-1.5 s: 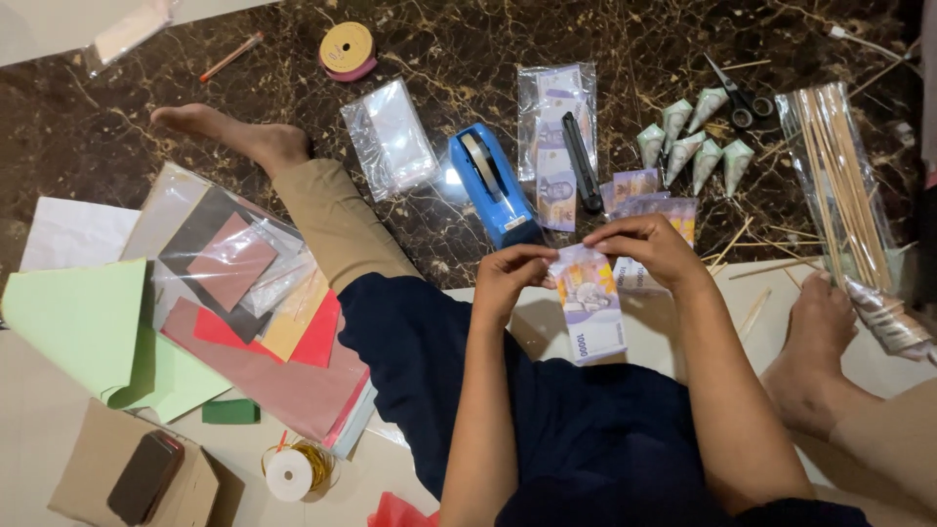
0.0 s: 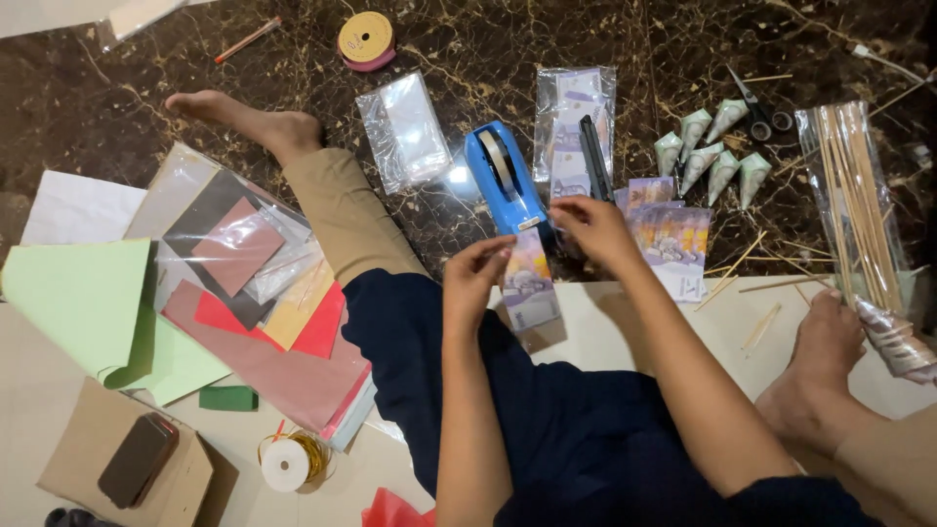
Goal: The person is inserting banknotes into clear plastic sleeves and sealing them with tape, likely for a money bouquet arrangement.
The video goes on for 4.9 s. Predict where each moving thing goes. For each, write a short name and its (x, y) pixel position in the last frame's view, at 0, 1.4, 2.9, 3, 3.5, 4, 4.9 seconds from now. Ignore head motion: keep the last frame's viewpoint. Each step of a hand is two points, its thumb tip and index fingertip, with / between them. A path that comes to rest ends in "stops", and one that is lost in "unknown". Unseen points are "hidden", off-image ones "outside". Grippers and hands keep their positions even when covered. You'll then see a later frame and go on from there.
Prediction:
purple banknote in clear sleeve: (527, 278) (533, 273) (558, 247) (558, 247) (636, 271) (676, 271) (676, 271)
purple banknote in clear sleeve: (570, 179) (570, 179) (570, 179) (570, 179) (570, 179) (570, 179) (598, 212)
left hand: (510, 256)/(512, 240) (501, 246)/(493, 227) (545, 245)/(539, 227) (544, 246)/(541, 231) (604, 264)/(606, 243) (570, 264)/(565, 251) (579, 248)/(565, 219)
right hand: (553, 218)/(554, 208) (565, 248)/(566, 245) (550, 244)/(571, 201) (550, 244)/(568, 207) (636, 262)/(635, 248) (581, 263)/(576, 230) (633, 235)/(638, 196)

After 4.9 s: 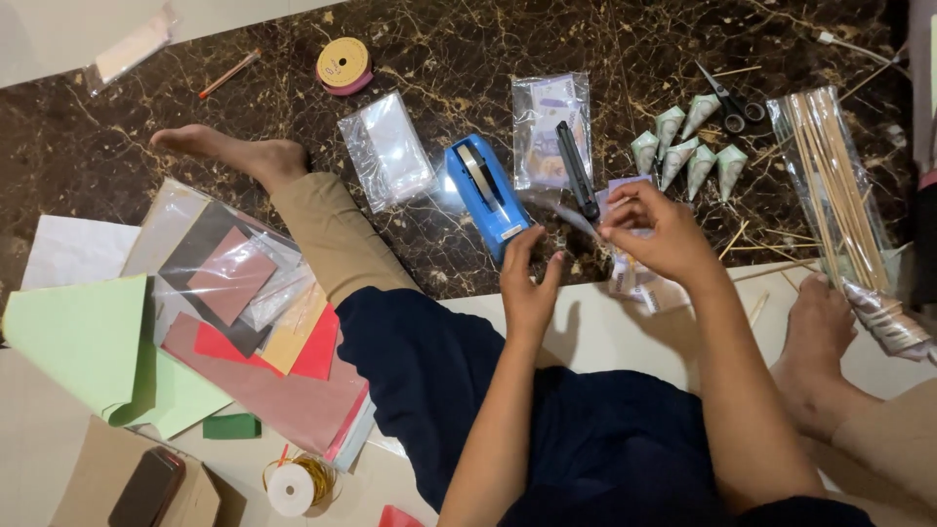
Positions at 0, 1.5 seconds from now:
purple banknote in clear sleeve: (574, 218) (591, 310)
left hand: (558, 254)/(542, 227) (554, 272)/(551, 259)
right hand: (610, 238)/(611, 200) (610, 256)/(602, 249)

